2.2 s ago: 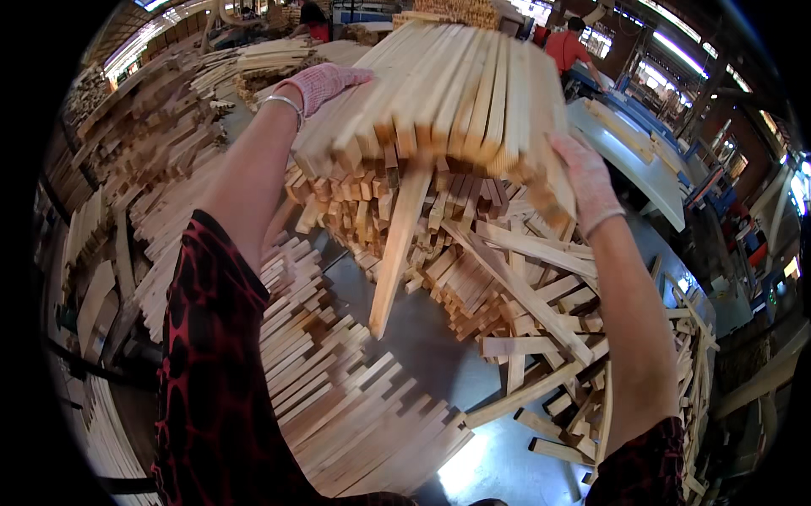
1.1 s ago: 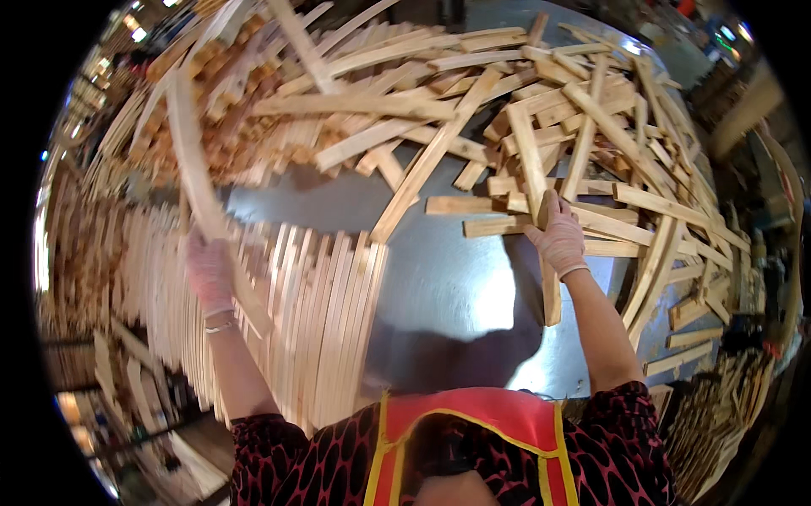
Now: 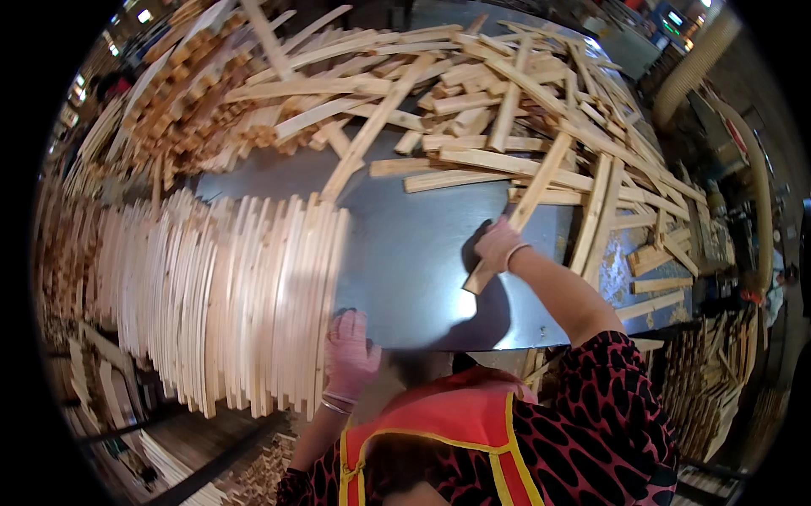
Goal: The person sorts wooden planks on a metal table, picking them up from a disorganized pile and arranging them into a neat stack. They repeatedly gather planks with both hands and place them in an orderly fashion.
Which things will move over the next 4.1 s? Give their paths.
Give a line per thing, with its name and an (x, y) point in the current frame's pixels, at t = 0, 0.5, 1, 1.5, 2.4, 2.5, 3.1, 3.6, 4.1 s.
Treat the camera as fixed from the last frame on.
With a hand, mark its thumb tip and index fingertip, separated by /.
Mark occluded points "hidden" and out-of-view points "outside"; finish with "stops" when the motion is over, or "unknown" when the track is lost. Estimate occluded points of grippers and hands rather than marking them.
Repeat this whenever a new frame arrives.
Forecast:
pale wooden plank: (522, 211) (518, 225) (380, 291) (339, 305) hidden hidden hidden hidden hidden
pale wooden plank: (592, 218) (576, 240) (426, 299) (342, 313) (342, 313) (342, 313) hidden hidden hidden
pale wooden plank: hidden hidden (510, 247) (497, 258) (393, 288) (398, 285) (368, 290) (355, 305) hidden
pair of wooden planks: hidden hidden hidden (455, 185) (451, 251) (439, 266) (378, 284) (366, 311) (366, 311)
pale wooden plank: hidden hidden hidden hidden (471, 207) (471, 207) (471, 207) (469, 248) (439, 276)
pale wooden plank: hidden hidden hidden hidden (564, 203) (564, 203) (564, 203) (564, 203) (513, 279)
left hand: (377, 346)/(357, 313) (465, 315)/(457, 277) (383, 379)/(374, 353) (342, 350)/(326, 325) (401, 358)/(397, 346) (402, 357)/(399, 341) (386, 359)/(357, 336) (387, 328)/(361, 301) (430, 342)/(414, 318)
right hand: (496, 270)/(490, 258) (588, 220)/(601, 219) (422, 289)/(443, 262) (470, 289)/(453, 257) (443, 227)/(445, 204) (432, 230)/(432, 215) (386, 316)/(386, 303) (458, 259)/(449, 245) (528, 243)/(544, 228)

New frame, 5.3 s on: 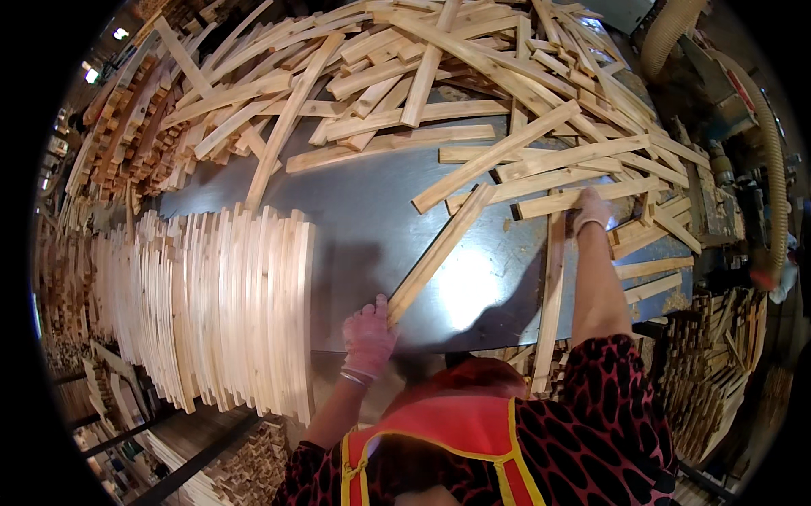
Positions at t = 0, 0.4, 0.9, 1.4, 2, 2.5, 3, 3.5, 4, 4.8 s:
pale wooden plank: (427, 262) (337, 296) (286, 297) (296, 311) hidden hidden hidden hidden hidden hidden
pale wooden plank: (440, 257) (347, 293) (295, 294) (306, 312) hidden hidden hidden hidden hidden hidden
pale wooden plank: (588, 196) (472, 254) (312, 294) (286, 310) hidden hidden hidden hidden hidden hidden
pale wooden plank: (497, 156) (497, 156) (497, 156) (497, 156) (405, 223) (327, 311) (319, 321) hidden hidden hidden
pale wooden plank: (574, 156) (574, 156) (574, 156) (494, 166) (552, 203) (337, 309) (324, 321) (324, 321) hidden hidden
pale wooden plank: hidden (510, 192) (510, 192) (510, 192) (510, 192) (510, 192) (475, 292) (443, 310) (333, 311) (326, 326)
pale wooden plank: hidden hidden hidden hidden (526, 175) (526, 175) (526, 175) (507, 172) (344, 308) (339, 324)
pale wooden plank: hidden hidden hidden hidden (528, 219) (528, 219) (528, 219) (528, 219) (528, 219) (435, 304)
pale wooden plank: hidden hidden hidden hidden hidden hidden hidden hidden (566, 171) (546, 177)
left hand: (397, 331)/(379, 301) (345, 349)/(354, 331) (319, 363)/(312, 337) (375, 289)/(351, 251) (369, 291)/(374, 291) (356, 398)/(332, 374) (399, 373)/(379, 337) (408, 362)/(396, 343) (359, 353)/(330, 329) (419, 353)/(398, 322)
right hand: (590, 184)/(594, 186) (463, 277)/(467, 258) (333, 367)/(323, 358) (501, 160)/(498, 126) (540, 223)/(538, 220) (334, 312)/(347, 300) (459, 301)/(447, 277) (507, 182)/(508, 164) (349, 324)/(361, 308) (521, 186)/(519, 165)

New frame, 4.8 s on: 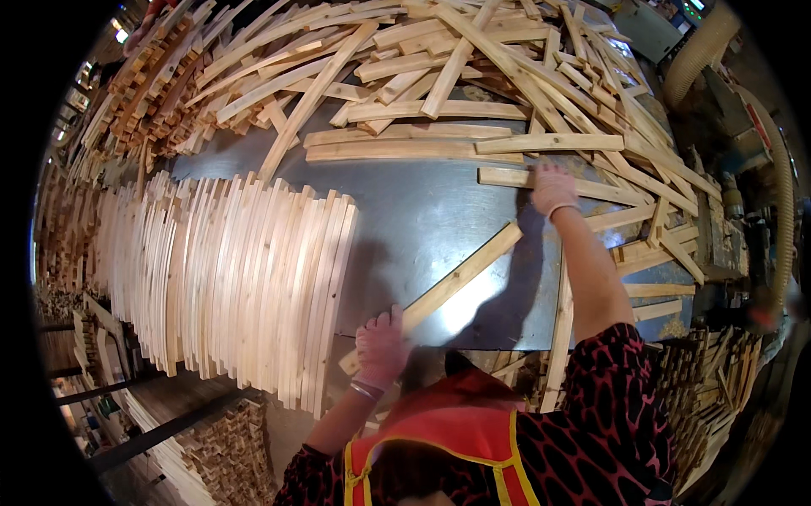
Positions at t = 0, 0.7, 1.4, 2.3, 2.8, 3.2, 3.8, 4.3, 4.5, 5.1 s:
pale wooden plank: (435, 296) (338, 295) (336, 309) hidden hidden hidden hidden hidden hidden hidden
pale wooden plank: (560, 185) (349, 297) (347, 309) hidden hidden hidden hidden hidden hidden hidden
long wooden plank: (563, 323) (563, 323) (422, 267) (352, 304) (352, 304) hidden hidden hidden hidden hidden
pale wooden plank: (551, 144) (551, 144) (551, 144) (503, 139) (488, 74) (488, 74) hidden hidden hidden hidden
pale wooden plank: hidden hidden hidden (577, 267) (583, 270) (474, 286) (367, 302) (391, 296) (385, 302) (366, 295)
pale wooden plank: hidden hidden (398, 200) (398, 200) (398, 200) (398, 200) (356, 178) (433, 299) (407, 288) (381, 271)
pale wooden plank: hidden hidden hidden hidden (570, 163) (558, 182) (380, 177) (401, 278) (394, 285) (372, 274)
pale wooden plank: hidden hidden hidden hidden hidden hidden (504, 161) (504, 161) (504, 161) (471, 170)
pale wooden plank: hidden hidden hidden hidden hidden hidden hidden (488, 166) (488, 166) (494, 138)
left hand: (411, 344)/(394, 311) (360, 349)/(349, 324) (435, 314)/(422, 282) (366, 334)/(348, 297) (415, 353)/(403, 315) (457, 324)/(446, 287) (383, 344)/(379, 324) (419, 344)/(399, 308) (404, 355)/(377, 324) (380, 337)/(363, 305)
right hand: (535, 192)/(536, 172) (365, 300)/(376, 283) (430, 258)/(443, 222) (517, 189)/(528, 165) (564, 276)/(587, 263) (549, 201)/(553, 173) (416, 223)/(416, 185) (423, 305)/(427, 289) (397, 298)/(410, 283) (498, 163)/(495, 148)

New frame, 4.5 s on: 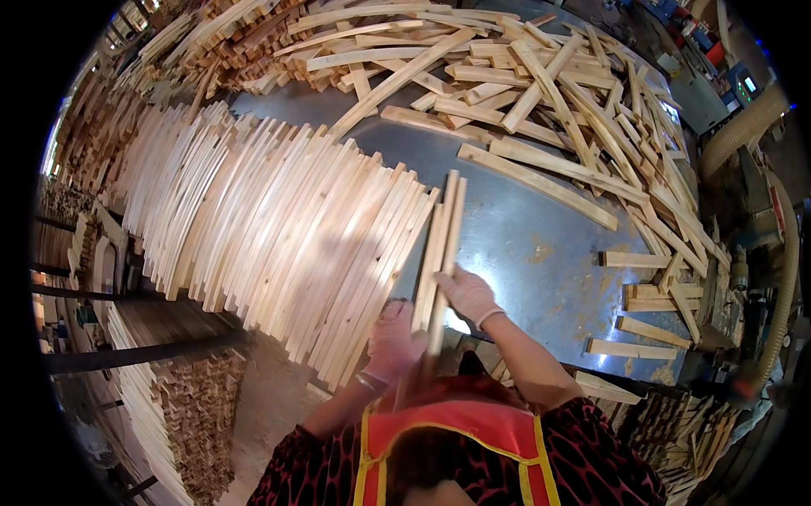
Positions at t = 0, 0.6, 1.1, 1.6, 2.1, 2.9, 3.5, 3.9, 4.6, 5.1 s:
pale wooden plank: (423, 278) (406, 267) hidden hidden hidden hidden hidden hidden hidden hidden
pale wooden plank: (445, 272) (426, 250) hidden hidden hidden hidden hidden hidden hidden hidden
pale wooden plank: (435, 266) (417, 249) hidden hidden hidden hidden hidden hidden hidden hidden
pale wooden plank: (539, 183) (524, 185) (495, 236) (424, 254) (424, 254) hidden hidden hidden hidden hidden
pale wooden plank: (570, 168) (563, 159) (530, 229) (524, 284) (476, 248) (440, 265) hidden hidden hidden hidden
pale wooden plank: hidden (580, 192) (580, 192) (580, 192) (580, 192) (487, 269) (447, 263) hidden hidden hidden
pale wooden plank: hidden hidden hidden (640, 235) (620, 233) (518, 274) (475, 266) (475, 266) hidden hidden
pale wooden plank: hidden hidden hidden hidden hidden (624, 224) (612, 228) (570, 257) (465, 259) (459, 258)
pale wooden plank: hidden hidden hidden hidden hidden hidden (685, 210) (645, 202) (477, 260) (469, 258)
pale wooden plank: (558, 108) (558, 108) (558, 108) (558, 108) (558, 108) (558, 108) (558, 108) (558, 108) (558, 108) (534, 128)
left hand: (427, 334)/(408, 297) (408, 311)/(402, 275) (460, 319)/(443, 275) (414, 316)/(408, 286) (425, 326)/(418, 302) (483, 322)/(471, 300) (456, 324)/(452, 288) (508, 286)/(506, 252) (464, 326)/(461, 296) (447, 319)/(445, 301)
right hand: (436, 277)/(447, 269) (550, 185)/(550, 172) (507, 253)/(513, 231) (528, 246)/(520, 245) (594, 234)/(590, 218) (507, 244)/(510, 237) (555, 245)/(554, 231) (633, 210)/(638, 189) (480, 282)/(472, 271) (541, 151)/(545, 137)

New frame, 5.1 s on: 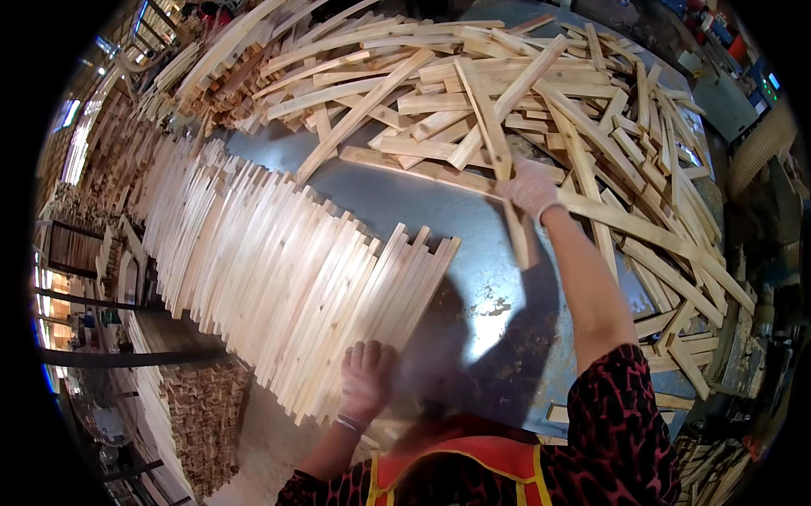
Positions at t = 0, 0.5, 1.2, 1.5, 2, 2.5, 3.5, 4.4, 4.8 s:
pale wooden plank: (498, 158) (408, 263) (228, 256) (211, 249) hidden hidden hidden hidden hidden
pale wooden plank: (634, 228) (572, 279) (431, 333) (431, 325) (431, 325) hidden hidden hidden hidden
pale wooden plank: hidden hidden (587, 279) (587, 279) (575, 285) (494, 348) hidden hidden hidden
pale wooden plank: hidden hidden hidden hidden (644, 252) (596, 250) (504, 336) hidden hidden
bundle of wooden planks: hidden hidden hidden hidden hidden (382, 335) (426, 343) (429, 210) (409, 343)
left hand: (390, 367)/(388, 350) (401, 340)/(411, 327) (226, 304)/(219, 289) (192, 282)/(183, 276) (414, 375)/(407, 335) (459, 393)/(460, 360) (374, 423)/(372, 421) (346, 313)/(298, 211) (347, 327)/(346, 298)
right hand: (504, 186)/(515, 167) (572, 293)/(574, 260) (425, 333)/(451, 309) (416, 341)/(455, 312) (550, 297)/(543, 279) (584, 279)/(588, 259) (492, 305)/(514, 285) (564, 307)/(591, 264) (488, 355)/(487, 341)

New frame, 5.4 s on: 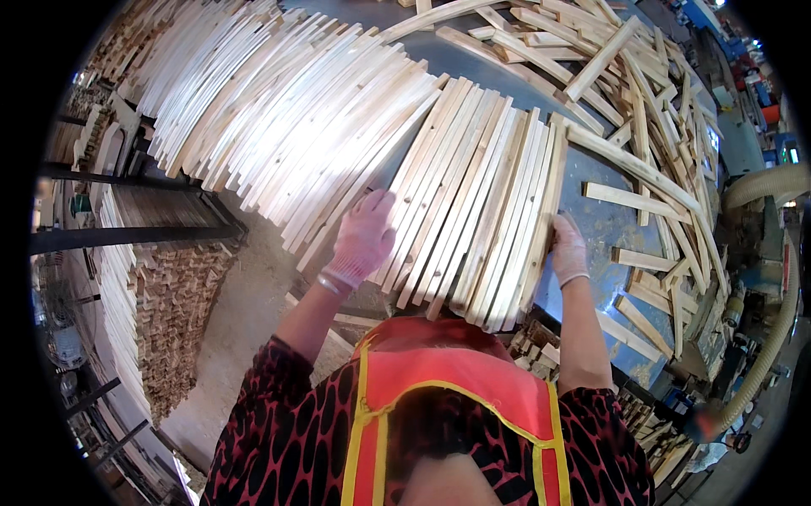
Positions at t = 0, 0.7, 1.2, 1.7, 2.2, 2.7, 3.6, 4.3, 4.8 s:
bundle of wooden planks: (475, 202) (454, 216) (465, 219) (472, 222) (442, 199) stops
pale wooden plank: hidden hidden hidden hidden hidden (421, 193) (415, 188) (515, 313) (544, 419)
left hand: (390, 230)/(392, 195) (389, 320)/(381, 307) (410, 319)/(400, 289) (434, 331)/(436, 329) (357, 265)/(371, 261) (335, 267)/(330, 256) (344, 193)/(354, 183) (402, 321)/(436, 284) (434, 220)/(452, 176)
right hand: (555, 219)/(551, 210) (522, 218)/(538, 210) (517, 218)/(536, 205) (536, 235)/(544, 230) (526, 208)/(540, 194) (429, 151)/(428, 151) (417, 172)/(424, 172) (503, 327)/(509, 292) (555, 415)/(550, 417)

